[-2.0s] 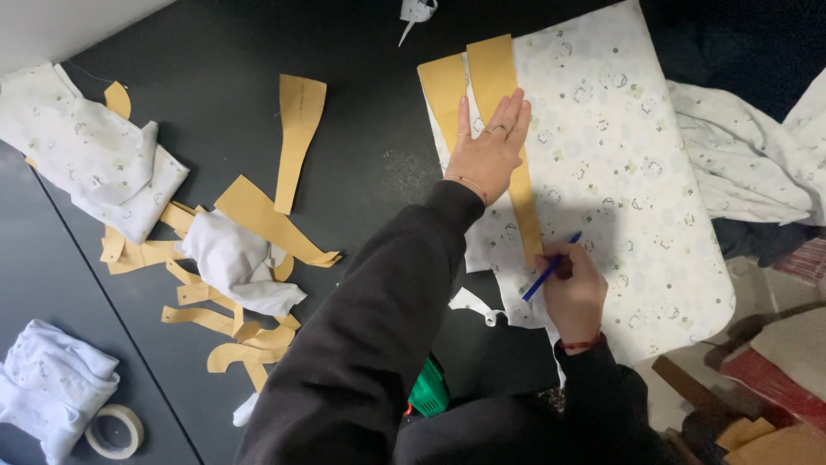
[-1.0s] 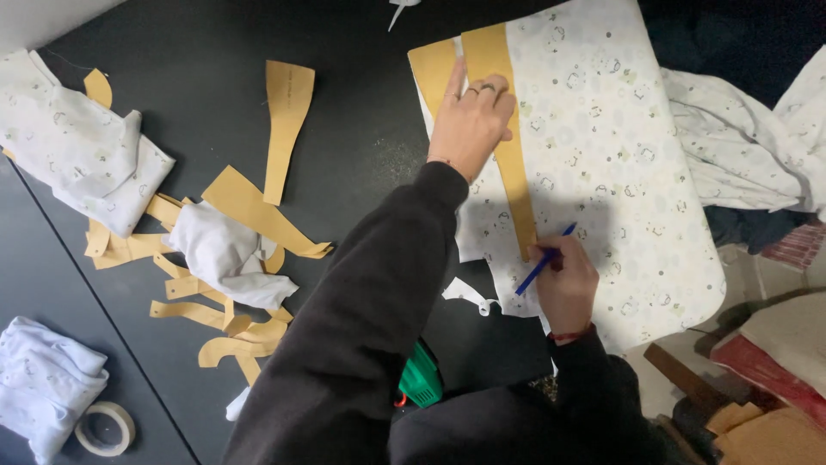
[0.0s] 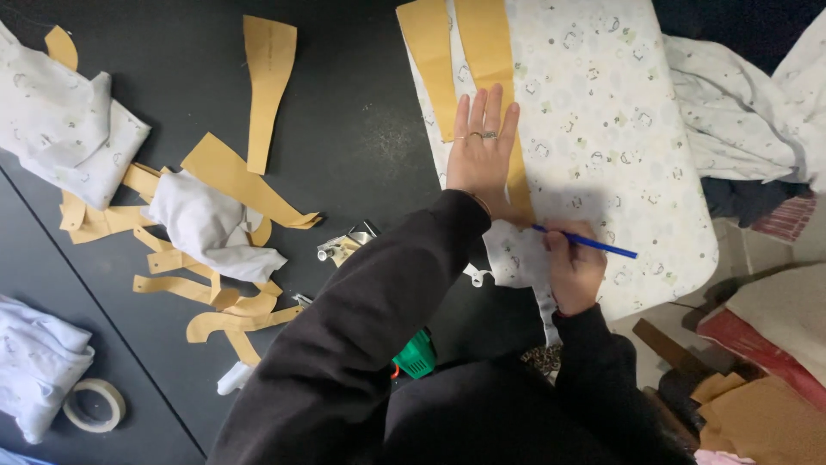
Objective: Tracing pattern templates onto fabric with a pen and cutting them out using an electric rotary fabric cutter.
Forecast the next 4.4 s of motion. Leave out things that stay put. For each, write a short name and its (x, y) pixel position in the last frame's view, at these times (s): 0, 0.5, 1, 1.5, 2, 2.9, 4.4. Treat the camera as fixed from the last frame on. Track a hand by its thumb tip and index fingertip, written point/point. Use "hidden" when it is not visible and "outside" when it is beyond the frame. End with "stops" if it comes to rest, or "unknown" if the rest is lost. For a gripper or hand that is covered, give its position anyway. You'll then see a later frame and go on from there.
blue ballpoint pen: (585, 242) (589, 235) (584, 214) (569, 214) stops
long tapered yellow paper template: (499, 90) (499, 90) (465, 88) (231, 100) (211, 149) stops
green electric rotary fabric cutter: (408, 344) (408, 344) (408, 344) (339, 297) (366, 351) (374, 297) (525, 322)
left hand: (527, 212)/(509, 101) (506, 177)/(511, 97) (499, 203)/(522, 173) (141, 168)/(119, 150) (194, 231)/(201, 225) (397, 218)/(422, 211) (392, 229)/(415, 228)
right hand: (557, 232)/(552, 229) (559, 228)/(555, 227) (546, 248)/(580, 228) (337, 335)/(356, 275) (350, 359)/(366, 323) (374, 272)/(378, 269) (505, 326)/(513, 302)

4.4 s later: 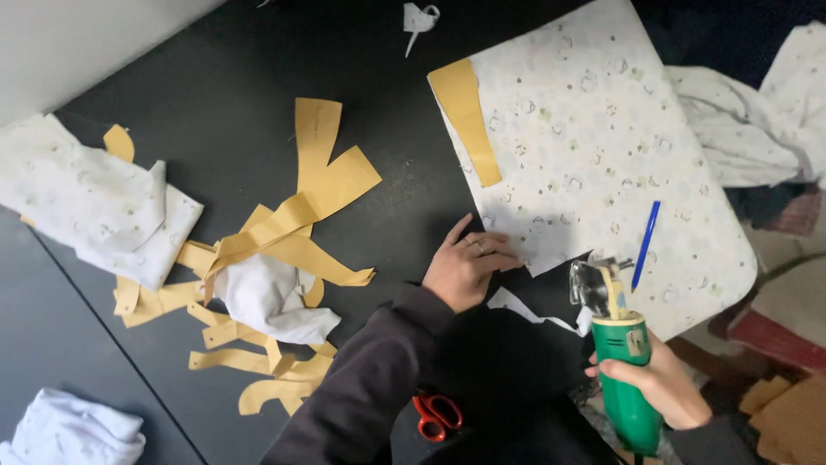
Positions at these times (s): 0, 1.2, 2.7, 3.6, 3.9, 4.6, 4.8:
green electric rotary fabric cutter: (622, 355) (621, 335) (626, 330) (608, 277) (600, 254) (582, 193) (574, 170)
left hand: (490, 271)/(517, 269) (535, 303)/(547, 285) (548, 283)/(549, 276) (540, 277)/(546, 269) (539, 275)/(544, 267) (531, 273)/(543, 264) (530, 270)/(543, 263)
right hand: (605, 360)/(601, 336) (608, 358)/(613, 327) (606, 327)/(612, 323) (586, 267)/(590, 277) (578, 241)/(585, 253) (560, 175)/(564, 193) (551, 151)/(557, 171)

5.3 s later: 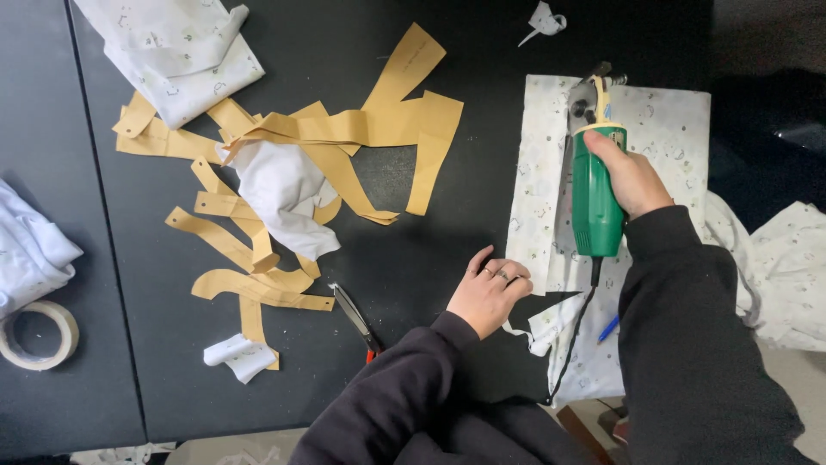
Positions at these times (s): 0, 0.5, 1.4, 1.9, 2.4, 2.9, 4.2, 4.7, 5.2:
green electric rotary fabric cutter: (598, 164) (596, 131) (506, 329) (499, 318) (475, 301) (517, 340) hidden (546, 422) (563, 447)
short rectangular printed fabric piece: (529, 245) (529, 245) (396, 291) (398, 292) (397, 291) (307, 299) (256, 355) stops
rectangular printed fabric piece: (542, 132) (542, 132) (455, 226) (454, 226) (454, 226) (454, 226) outside (98, 76) (157, 103)
left hand: (511, 292)/(525, 289) (508, 298)/(520, 299) (407, 326)/(414, 301) (407, 326)/(417, 305) (407, 325)/(417, 303) (325, 339)/(332, 328) outside (221, 118)/(193, 70) (494, 344)/(509, 341)
right hand: (592, 138)/(583, 169) (587, 107)/(575, 136) (491, 349)/(494, 310) (482, 339)/(488, 301) (456, 321)/(462, 282) (502, 360)/(502, 329) unknown

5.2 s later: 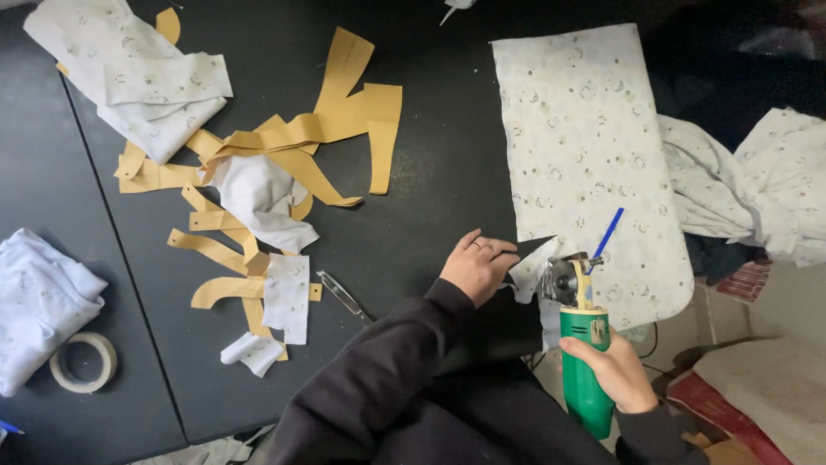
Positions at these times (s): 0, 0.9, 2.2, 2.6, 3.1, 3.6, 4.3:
green electric rotary fabric cutter: (583, 342) (613, 330) (604, 314) (597, 295) (592, 257) (586, 214) (582, 158)
left hand: (500, 265)/(514, 258) (524, 301)/(543, 289) (515, 276)/(531, 253) (514, 274)/(530, 251) (513, 272)/(528, 249) stops
right hand: (567, 337)/(566, 334) (591, 331)/(593, 322) (581, 312)/(589, 303) (575, 293)/(583, 287) (571, 254)/(577, 253) (564, 211)/(572, 214) (560, 153)/(572, 158)

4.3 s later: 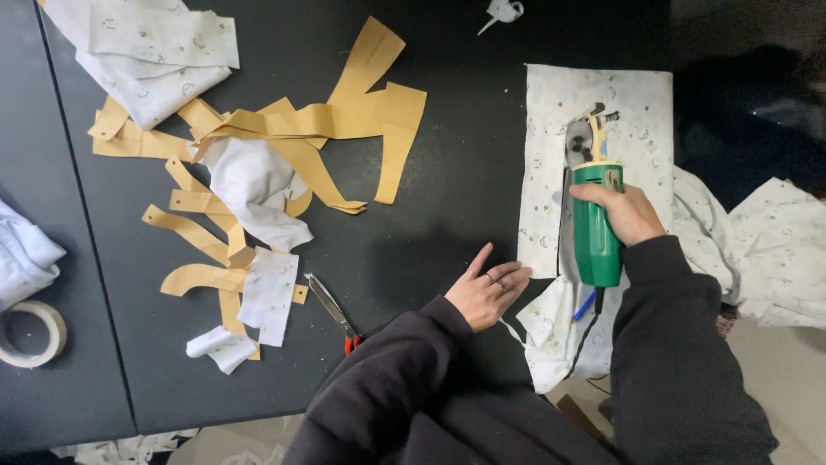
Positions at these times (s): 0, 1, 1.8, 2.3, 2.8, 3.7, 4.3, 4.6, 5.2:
green electric rotary fabric cutter: (595, 200) (601, 128) (603, 280) (557, 208) hidden hidden hidden hidden hidden
folded stack of pale printed fabric pieces: (26, 254) (26, 254) (26, 254) (26, 254) (26, 254) outside outside outside outside
long printed fabric strip: (542, 174) (542, 174) (503, 252) (303, 376) outside (32, 340) outside hidden hidden
left hand: (507, 299)/(524, 278) (502, 302)/(520, 285) (500, 235)/(498, 202) (313, 357)/(287, 335) outside outside outside outside outside
right hand: (577, 192)/(583, 197) (583, 112)/(585, 125) (577, 283)/(586, 263) (535, 231)/(568, 213) (294, 308)/(301, 276) (44, 326)/(52, 286) outside outside outside

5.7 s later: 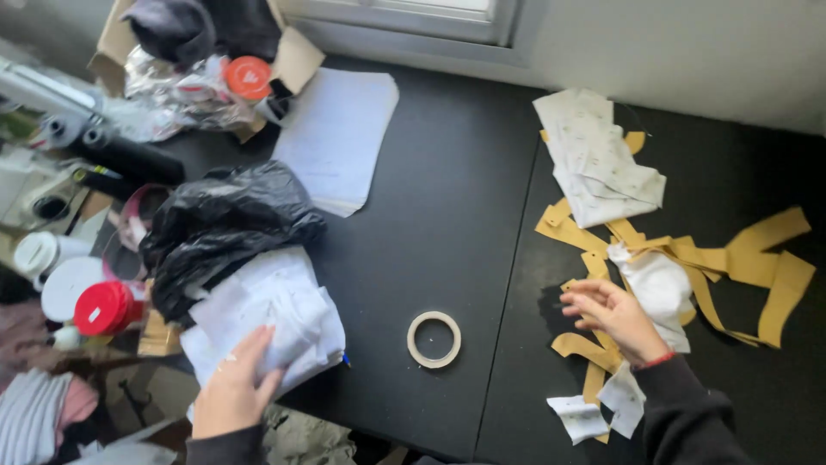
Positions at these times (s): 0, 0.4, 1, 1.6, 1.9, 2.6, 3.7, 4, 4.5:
folded stack of pale printed fabric pieces: (281, 323) (290, 296) (278, 296) stops
stack of white printed fabric panels: (596, 161) (600, 150) (598, 154) (497, 299) (502, 302) (502, 300) (496, 319) (492, 302) (461, 289)
left hand: (272, 365)/(259, 322) (303, 357)/(288, 310) (463, 304)/(470, 287) (451, 331)/(456, 326) (467, 349)/(474, 330) (505, 312)/(500, 303) (530, 413)/(544, 385) (497, 336)/(493, 293) (403, 286)/(412, 259)
right hand: (579, 293)/(572, 285) (603, 202)/(605, 168) (597, 189)/(599, 162) (497, 329)/(498, 305) (507, 331)/(512, 318) (533, 369)/(529, 362) (530, 387)/(521, 367) (542, 361)/(541, 356) (571, 333)/(553, 321)

